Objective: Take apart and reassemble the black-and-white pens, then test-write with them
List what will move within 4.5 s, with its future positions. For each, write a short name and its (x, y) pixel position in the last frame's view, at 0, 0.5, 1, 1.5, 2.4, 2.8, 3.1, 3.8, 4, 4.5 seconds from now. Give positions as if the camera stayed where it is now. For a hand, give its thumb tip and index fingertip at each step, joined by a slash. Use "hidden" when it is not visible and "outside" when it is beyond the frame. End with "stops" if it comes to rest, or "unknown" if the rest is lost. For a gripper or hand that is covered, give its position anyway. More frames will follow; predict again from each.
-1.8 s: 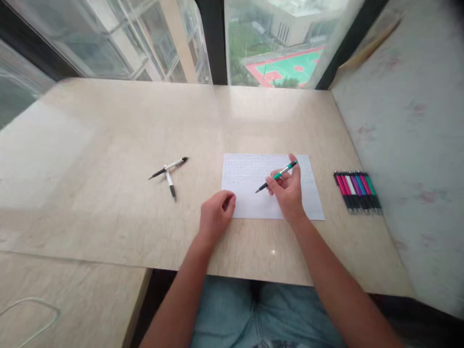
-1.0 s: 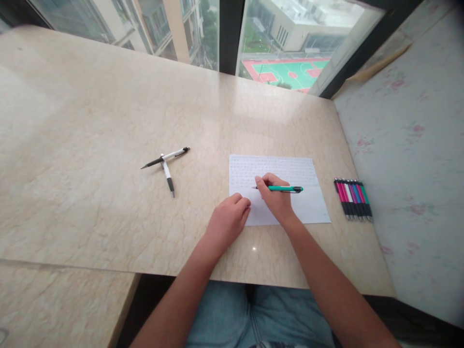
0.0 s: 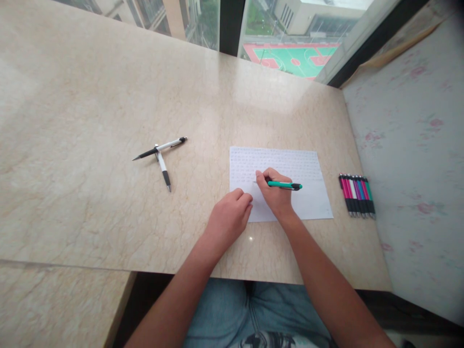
green pen: (279, 185) (281, 185) (276, 183) (273, 184) (275, 185) (279, 184) (306, 192) (442, 210) (448, 217) (460, 227)
right hand: (259, 171)/(264, 185) (262, 170)/(263, 178) (259, 171)/(263, 184) (257, 172)/(262, 185) (261, 172)/(265, 186) (265, 172)/(267, 185) (283, 167)/(274, 168) (318, 179)/(331, 163) (308, 182)/(324, 162) (307, 184)/(318, 162)

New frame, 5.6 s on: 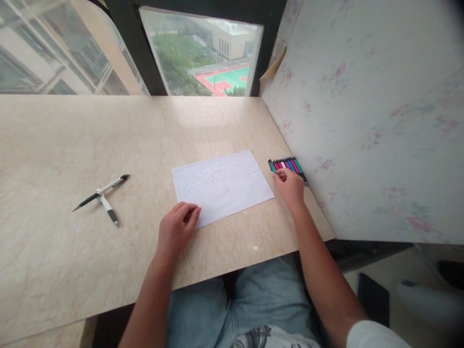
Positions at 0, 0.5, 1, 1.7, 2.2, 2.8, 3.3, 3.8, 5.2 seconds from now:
black-and-white pen (white barrel with clip): (109, 188) (109, 188) (109, 188) (109, 188) (109, 188) (108, 190) (151, 194) (175, 200) (176, 200)
left hand: (198, 211)/(198, 215) (198, 211)/(197, 214) (197, 212)/(198, 214) (195, 212)/(196, 214) (114, 211)/(104, 209) (96, 213)/(100, 212) (180, 199)/(175, 195) (191, 199)/(191, 196) (191, 198)/(190, 197)
right hand: (273, 174)/(274, 173) (279, 173)/(279, 173) (278, 175)/(278, 174) (211, 202)/(212, 191) (214, 201)/(219, 208) (213, 201)/(220, 209) (212, 196)/(210, 198) (206, 194)/(212, 206) (207, 194)/(209, 200)

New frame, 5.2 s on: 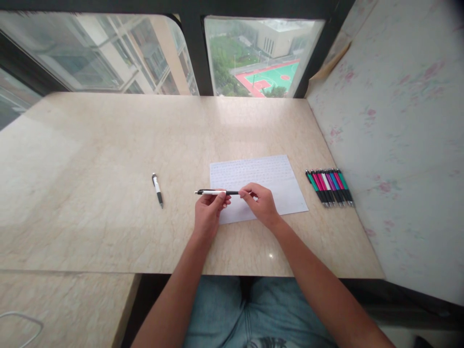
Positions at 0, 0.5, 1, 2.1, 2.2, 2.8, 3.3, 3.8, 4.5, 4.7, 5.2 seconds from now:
black-and-white pen (white barrel with clip): (212, 192) (214, 194) (212, 193) (204, 193) (205, 193) (205, 193) (210, 194) (200, 193) (200, 193) (201, 193) (213, 193)
silver pen tip cone: hidden hidden (244, 190) (247, 187) (246, 188) hidden hidden (234, 187) stops
black rubber grip sleeve: hidden hidden hidden hidden hidden hidden (235, 192) (241, 184) stops
black lower pen barrel tube: hidden hidden hidden hidden hidden hidden hidden (222, 187) (223, 187) (223, 188) (234, 193)
left hand: (226, 194)/(224, 192) (228, 195)/(227, 192) (229, 196)/(225, 191) (220, 191)/(217, 189) (220, 191)/(218, 189) (222, 192)/(220, 190) (225, 194)/(223, 192) (215, 191)/(213, 189) (216, 191)/(214, 189) (216, 192)/(215, 189) (224, 194)/(226, 191)
right hand: (240, 192)/(241, 198) (244, 189)/(244, 196) (245, 188)/(244, 197) (250, 190)/(247, 190) (250, 190)/(245, 191) (241, 189)/(235, 185) (242, 186)/(234, 188) (246, 187)/(245, 183) (250, 188)/(241, 183) (249, 186)/(241, 182) (237, 192)/(240, 202)

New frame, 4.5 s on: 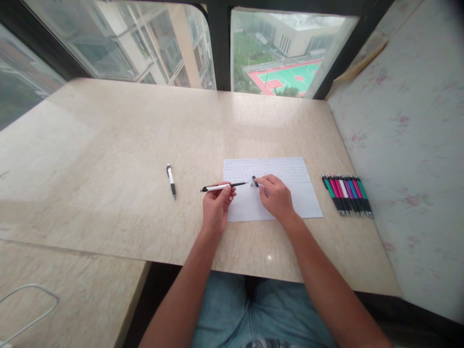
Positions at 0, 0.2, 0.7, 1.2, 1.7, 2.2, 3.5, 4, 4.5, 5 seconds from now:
black-and-white pen (white barrel with clip): (215, 188) (216, 188) (228, 188) (229, 188) (230, 188) (229, 189) (225, 187) (220, 185) (221, 186) (225, 187)
black lower pen barrel tube: (238, 184) (238, 185) (249, 191) (249, 192) (250, 192) (250, 190) (254, 187) (266, 177) (260, 185) (273, 195)
left hand: (231, 187)/(229, 185) (232, 187)/(230, 185) (239, 191)/(240, 188) (240, 190)/(240, 189) (240, 190)/(240, 189) (240, 190)/(240, 188) (233, 187)/(234, 186) (225, 185)/(227, 185) (227, 186)/(230, 184) (235, 187)/(236, 186)
right hand: (264, 187)/(254, 182) (263, 185)/(256, 180) (253, 189)/(254, 200) (253, 192)/(253, 196) (254, 191)/(255, 199) (256, 189)/(255, 199) (259, 191)/(258, 191) (272, 180)/(270, 177) (259, 189)/(256, 183) (257, 189)/(257, 193)

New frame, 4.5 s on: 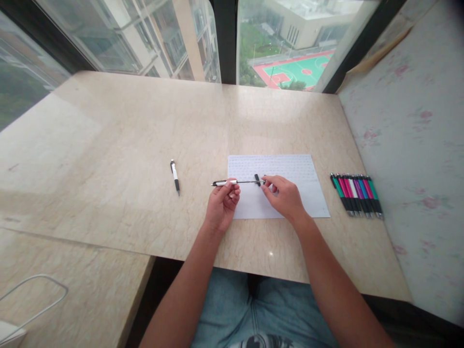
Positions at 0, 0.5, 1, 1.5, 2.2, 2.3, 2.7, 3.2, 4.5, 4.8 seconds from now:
black lower pen barrel tube: (265, 183) (279, 193) (288, 203) (294, 205) (262, 184) (263, 184) (257, 178) stops
small pen spring: hidden (260, 187) (277, 179) hidden hidden hidden (265, 174) (261, 174) (262, 179) (262, 179)
thin ink refill: (247, 182) (253, 186) (247, 180) (249, 180) (249, 182) (250, 182) (249, 182) (250, 183) (257, 187) (270, 177)
right hand: (264, 186)/(261, 181) (262, 187)/(262, 191) (279, 178)/(279, 181) (303, 207)/(298, 201) (272, 182)/(266, 181) (272, 180)/(265, 179) (269, 177)/(265, 177) (265, 177)/(260, 177) (267, 188)/(263, 190) (274, 185)/(270, 177)

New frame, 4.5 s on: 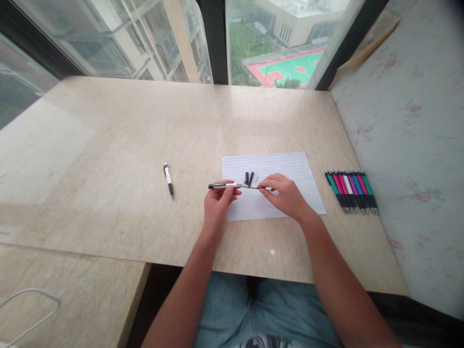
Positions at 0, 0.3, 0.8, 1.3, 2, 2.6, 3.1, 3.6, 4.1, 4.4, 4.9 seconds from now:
black-and-white pen (white barrel with clip): (224, 186) (215, 184) (220, 184) (233, 190) (225, 187) (227, 187) (232, 191) (234, 187) (231, 184) (228, 183) (243, 182)
thin ink refill: (252, 188) (264, 177) (256, 177) stops
left hand: (233, 186)/(232, 183) (224, 183)/(224, 181) (229, 185)/(228, 184) (243, 192)/(240, 190) (236, 189)/(235, 188) (238, 189)/(237, 189) (242, 194)/(238, 191) (239, 189)/(235, 192) (232, 187)/(232, 183) (229, 185)/(230, 180) (239, 190)/(237, 186)
right hand: (262, 189)/(257, 191) (269, 185)/(264, 177) (257, 182)/(254, 182) (248, 186)/(242, 190) (266, 179)/(263, 180) (268, 178)/(262, 177) (243, 190)/(240, 190) (244, 189)/(240, 197) (245, 190)/(241, 200) (244, 190)/(239, 199) (253, 190)/(253, 195)

